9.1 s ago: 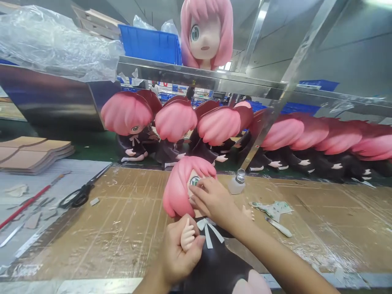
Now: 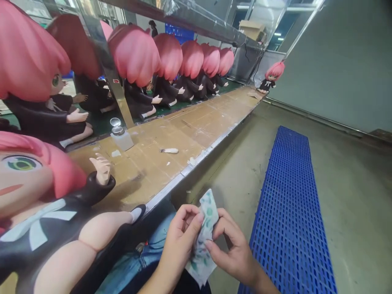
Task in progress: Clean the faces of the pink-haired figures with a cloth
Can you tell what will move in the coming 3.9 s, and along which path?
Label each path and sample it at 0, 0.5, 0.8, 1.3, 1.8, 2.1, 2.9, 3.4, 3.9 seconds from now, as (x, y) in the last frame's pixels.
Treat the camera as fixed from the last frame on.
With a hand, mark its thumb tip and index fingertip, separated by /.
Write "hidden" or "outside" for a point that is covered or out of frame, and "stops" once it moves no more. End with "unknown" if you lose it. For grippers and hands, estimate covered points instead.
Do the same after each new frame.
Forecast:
white cloth with green leaf pattern: (204, 237) (197, 211) (190, 202) (187, 216) (191, 214) (193, 222) (190, 228) (184, 230) (189, 225)
left hand: (203, 212)/(201, 219) (190, 205)/(183, 217) (173, 202)/(169, 214) (187, 231)/(195, 223) (183, 210)/(182, 208) (192, 219)/(186, 222) (200, 209)/(196, 214) (188, 226)/(184, 228) (176, 201)/(174, 209)
right hand: (208, 243)/(216, 245) (209, 207)/(207, 209) (222, 197)/(220, 198) (195, 206)/(188, 212) (199, 200)/(197, 211) (206, 195)/(204, 202) (221, 200)/(218, 192) (199, 210)/(200, 220) (193, 208)/(194, 221)

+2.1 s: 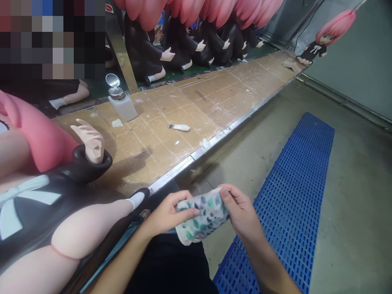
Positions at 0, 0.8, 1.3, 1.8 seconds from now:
white cloth with green leaf pattern: (202, 216) (198, 223) (190, 220) (197, 218)
left hand: (200, 211)/(193, 211) (212, 204)/(205, 206) (195, 217)/(190, 217) (182, 189)/(180, 196)
right hand: (222, 188)/(216, 194) (238, 195)/(232, 183) (210, 203)/(209, 212) (203, 202)/(203, 213)

